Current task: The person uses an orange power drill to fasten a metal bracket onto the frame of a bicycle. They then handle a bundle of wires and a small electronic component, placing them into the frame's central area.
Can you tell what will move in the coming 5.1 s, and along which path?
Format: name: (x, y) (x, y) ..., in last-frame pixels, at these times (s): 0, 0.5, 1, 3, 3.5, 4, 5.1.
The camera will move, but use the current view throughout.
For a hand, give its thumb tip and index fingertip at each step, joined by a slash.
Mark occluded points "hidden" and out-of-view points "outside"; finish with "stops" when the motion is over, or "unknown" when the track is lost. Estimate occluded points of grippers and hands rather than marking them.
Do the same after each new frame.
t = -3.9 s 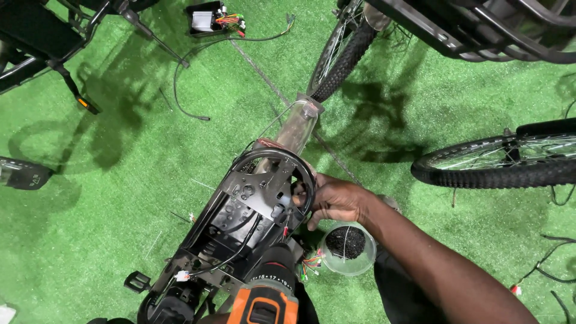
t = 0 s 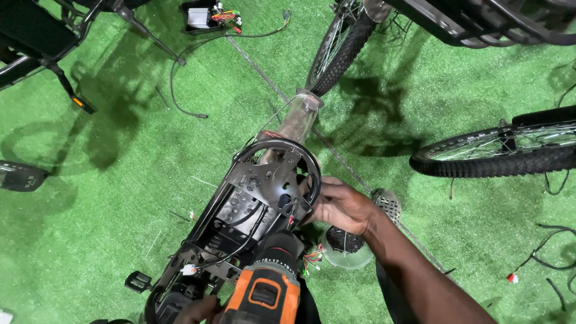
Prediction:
orange and black power drill: (266, 286) (266, 285) (269, 279) hidden hidden (281, 282) (283, 296)
left hand: (225, 308)/(213, 298) (224, 304)/(222, 305) (225, 304)/(227, 293) unknown
right hand: (312, 190)/(301, 192) (325, 173)/(301, 178) (321, 174)/(314, 176) (322, 174)/(297, 190) (320, 175)/(295, 194) (318, 178)/(292, 192) outside/(289, 289)

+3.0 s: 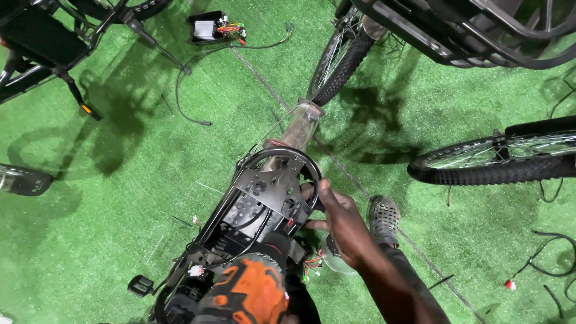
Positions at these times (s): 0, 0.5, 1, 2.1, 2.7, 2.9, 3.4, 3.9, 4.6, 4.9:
orange and black power drill: hidden hidden (287, 283) (293, 291) (301, 286) (301, 286) (276, 323) outside (320, 292) (312, 277)
right hand: (326, 180)/(302, 195) (324, 181)/(300, 199) (323, 184)/(298, 197) outside/(301, 281) outside/(330, 289) outside/(331, 300) outside outside (360, 269)/(362, 268) (348, 249)/(353, 239)

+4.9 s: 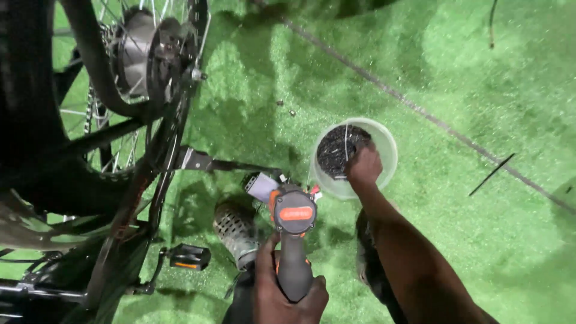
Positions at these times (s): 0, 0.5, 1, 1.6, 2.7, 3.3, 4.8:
orange and black power drill: (293, 221) (267, 210) (301, 189) (288, 195) hidden hidden hidden
left hand: (319, 281)/(276, 238) (283, 261)/(252, 226) (314, 221)/(287, 196) (280, 228)/(275, 195) unknown
right hand: (350, 166)/(353, 149) (359, 153)/(363, 155) (377, 200)/(379, 199) (395, 223)/(394, 219) unknown

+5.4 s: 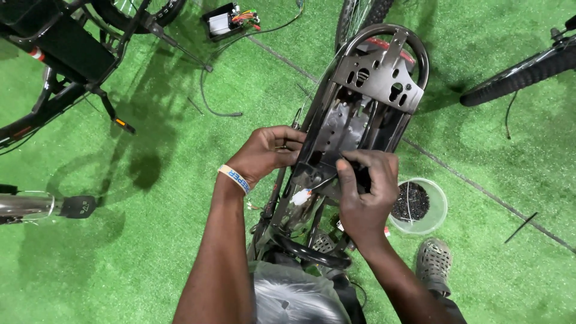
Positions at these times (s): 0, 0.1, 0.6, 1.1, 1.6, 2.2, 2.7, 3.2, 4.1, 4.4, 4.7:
black cable with white connector: (302, 195) (301, 193) (297, 190) (302, 194) (303, 197) (300, 196) (299, 197) (310, 205) hidden hidden hidden
left hand: (302, 155)/(307, 138) (303, 157)/(308, 142) (300, 157)/(310, 149) (299, 158)/(307, 144) (300, 165)/(312, 149) (301, 163)/(307, 150) (295, 165)/(305, 152) (299, 161)/(308, 152) (322, 145)/(326, 141) (320, 146)/(322, 133) (322, 144)/(321, 131)
right hand: (343, 159)/(344, 155) (335, 162)/(336, 157) (324, 165)/(328, 159) (338, 157)/(341, 155) (324, 161)/(329, 159) (309, 184)/(314, 180) (301, 181)/(311, 178) (308, 184)/(316, 176) (404, 158)/(390, 152) (405, 153)/(386, 150) (415, 135)/(372, 132)

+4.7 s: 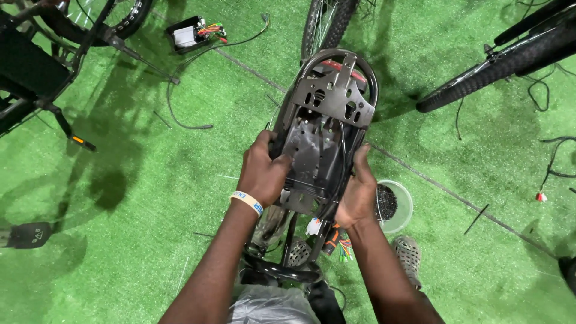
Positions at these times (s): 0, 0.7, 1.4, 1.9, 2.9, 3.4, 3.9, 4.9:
orange and black power drill: (333, 238) (333, 238) (333, 238) (347, 217) (454, 228) (475, 220) (468, 220) (464, 221)
left hand: (287, 162)/(286, 149) (290, 161)/(284, 148) (392, 232)/(385, 220) (343, 233)/(340, 227) (382, 210)/(386, 208) (384, 206)/(381, 195) (385, 206)/(382, 200) (378, 204)/(377, 195)
right hand: (372, 150)/(335, 147) (361, 156)/(339, 154) (398, 228)/(393, 230) (387, 217)/(387, 216) (426, 238)/(428, 233) (444, 232)/(442, 228) (434, 230)/(431, 225) (445, 233)/(435, 228)

